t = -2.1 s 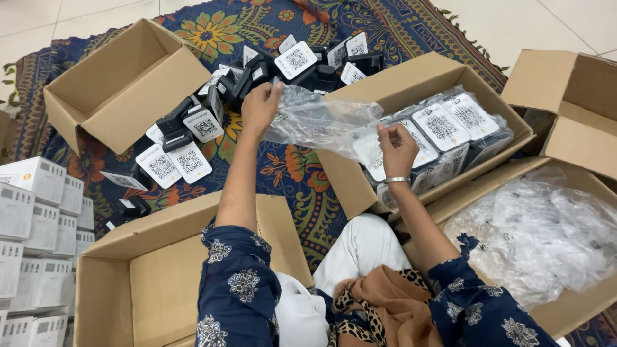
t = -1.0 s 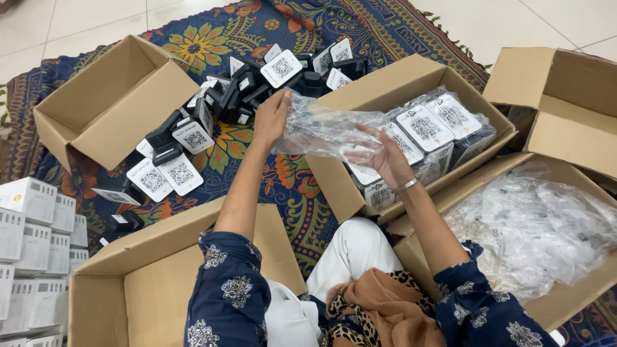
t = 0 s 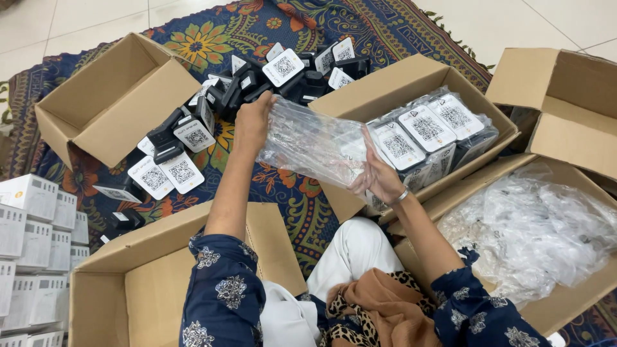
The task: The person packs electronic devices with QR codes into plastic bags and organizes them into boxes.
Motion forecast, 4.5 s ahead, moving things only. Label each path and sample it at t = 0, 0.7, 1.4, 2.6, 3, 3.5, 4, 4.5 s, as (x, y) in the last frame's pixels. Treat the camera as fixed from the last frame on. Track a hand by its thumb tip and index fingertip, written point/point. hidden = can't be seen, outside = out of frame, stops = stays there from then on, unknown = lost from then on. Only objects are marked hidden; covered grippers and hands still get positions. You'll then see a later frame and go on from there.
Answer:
clear plastic bag: (316, 143) (285, 167) (287, 165) (268, 141) (265, 142) (279, 127) (339, 129) (311, 144)
black device with white QR panel: (340, 80) (340, 80) (340, 80) (340, 80) (316, 64) (283, 149) (338, 152) (343, 172)
left hand: (274, 99)/(266, 105) (335, 188)/(338, 143) (273, 155)/(273, 149) (252, 151)/(252, 135) (251, 147)/(248, 134) (268, 116)/(273, 128) (323, 105)/(333, 127) (278, 122)/(279, 124)
right hand: (374, 148)/(363, 133) (353, 149)/(319, 149) (331, 102)/(319, 111) (338, 96)/(342, 64) (311, 81)/(320, 46) (272, 170)/(286, 114) (381, 175)/(357, 167) (377, 184)/(356, 198)

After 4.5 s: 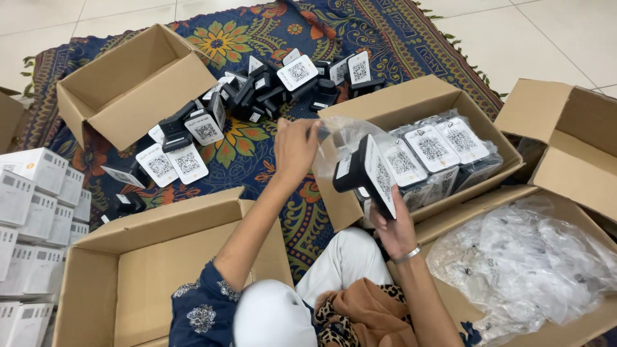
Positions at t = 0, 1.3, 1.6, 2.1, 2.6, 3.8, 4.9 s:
clear plastic bag: (345, 147) (332, 168) (330, 155) (294, 162) (314, 195) (307, 206) (310, 205)
black device with white QR panel: (368, 173) (354, 177) (356, 164) (313, 163) (307, 198) (306, 221) (309, 216)
left hand: (320, 124)/(319, 126) (318, 171)/(338, 149) (318, 169)/(337, 144) (334, 186)/(354, 161) (331, 198)/(337, 172) (275, 185)/(278, 177) (303, 175)/(299, 170)
right hand: (398, 188)/(377, 198) (380, 177)/(372, 170) (382, 173)/(373, 168) (345, 172)/(337, 171) (324, 191)/(324, 183) (341, 181)/(339, 180) (305, 189)/(302, 179)

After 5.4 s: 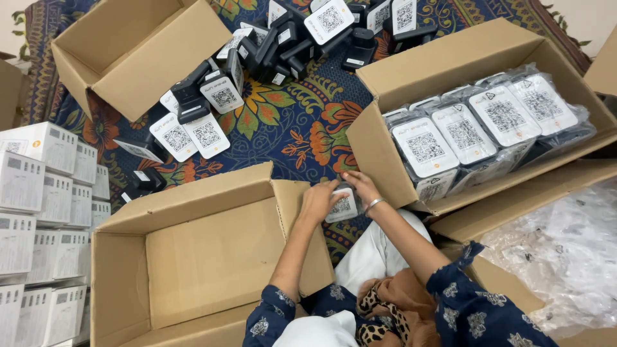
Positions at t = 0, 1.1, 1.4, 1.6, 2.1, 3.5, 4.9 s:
clear plastic bag: (340, 202) (396, 106) (389, 107) (386, 104) stops
black device with white QR panel: (340, 205) (396, 106) (389, 107) (386, 104) stops
clear plastic bag: hidden hidden hidden hidden hidden (507, 186) (460, 180)
left hand: (347, 195)/(339, 185) (377, 174)/(373, 161) (371, 179)/(370, 169) (369, 177)/(368, 167) (428, 136)/(431, 121) (500, 171)/(496, 165) (450, 122)/(454, 134)
right hand: (344, 175)/(342, 172) (415, 108)/(413, 92) (405, 110)/(414, 93) (401, 116)/(398, 96) (429, 180)/(446, 156) (541, 174)/(549, 157) (506, 221)/(472, 192)

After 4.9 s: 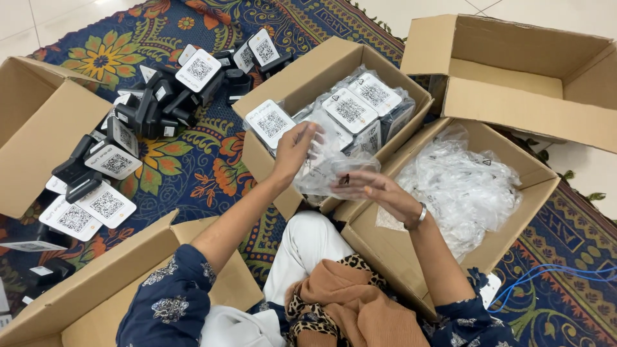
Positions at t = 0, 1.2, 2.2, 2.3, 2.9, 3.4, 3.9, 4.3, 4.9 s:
clear plastic bag: (333, 169) (278, 164) (244, 155) (231, 152) (201, 145) (197, 159) (230, 171) (221, 217) (215, 237)
black device with white QR panel: (276, 65) (276, 65) (276, 65) (276, 65) (299, 66) (250, 53) (252, 129) (250, 198) (239, 234)
left hand: (312, 126)/(323, 134) (232, 129)/(223, 131) (224, 157)/(225, 146) (206, 147)/(208, 144) (184, 153)/(175, 135) (184, 166)/(172, 146) (192, 165)/(186, 130) (199, 206)/(194, 171) (232, 251)/(232, 211)
right hand: (365, 190)/(341, 175) (346, 151)/(324, 129) (260, 125)/(247, 150) (262, 99)/(254, 120) (271, 67)/(282, 60) (251, 63)/(261, 49) (280, 126)/(268, 124) (280, 186)/(274, 183) (265, 226)/(260, 222)

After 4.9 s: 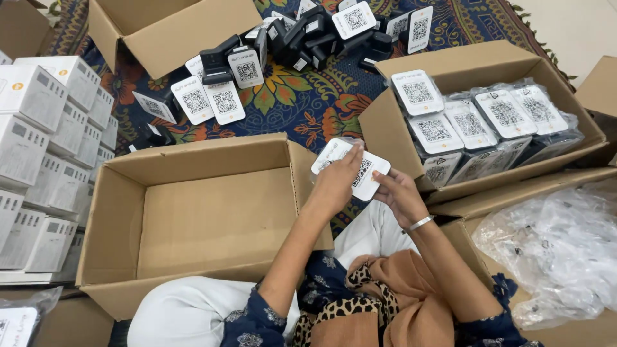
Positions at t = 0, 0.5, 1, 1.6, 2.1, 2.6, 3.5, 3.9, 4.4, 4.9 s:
clear plastic bag: (333, 162) (349, 165) (354, 170) (343, 187) (340, 177) (340, 183) (348, 197) (340, 198) (334, 171) (432, 123)
black device with white QR panel: (352, 170) (343, 163) (342, 178) (341, 199) (340, 192) (340, 196) (348, 202) (340, 200) (334, 172) (432, 123)
left hand: (340, 181)/(358, 147) (375, 198)/(392, 164) (378, 195)/(399, 165) (322, 179)/(346, 144) (314, 162)/(313, 156) (326, 172)/(323, 174) (351, 194)/(344, 186) (340, 201)/(334, 190) (313, 174)/(307, 176) (416, 149)/(399, 135)
right hand: (377, 174)/(369, 170) (381, 167)/(368, 167) (360, 180)/(363, 167) (374, 186)/(351, 181) (360, 168)/(371, 155) (354, 174)/(348, 168) (343, 191)/(344, 177) (347, 176)/(345, 176) (356, 164)/(357, 155) (430, 148)/(437, 136)

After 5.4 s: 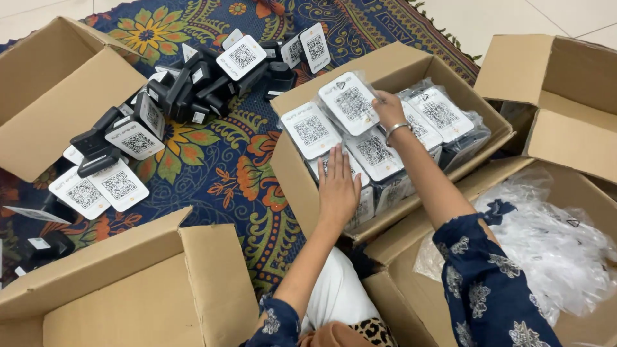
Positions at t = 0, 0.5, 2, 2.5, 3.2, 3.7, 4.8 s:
clear plastic bag: (350, 103) (339, 111) (357, 109) stops
black device with white QR panel: (350, 103) (339, 111) (357, 109) stops
clear plastic bag: hidden hidden (463, 241) (339, 253) (281, 247) (262, 229) (241, 255)
left hand: (360, 174)/(343, 153) (353, 178)/(341, 156) (426, 250)/(438, 231) (255, 239)/(253, 214) (194, 245)/(224, 246) (188, 248)/(193, 246) (110, 265)/(122, 261)
right hand: (372, 100)/(369, 92) (355, 117)/(346, 104) (461, 232)/(459, 227) (347, 211)/(327, 214) (313, 208)/(301, 195) (324, 209)/(323, 208) (320, 223)/(313, 207)

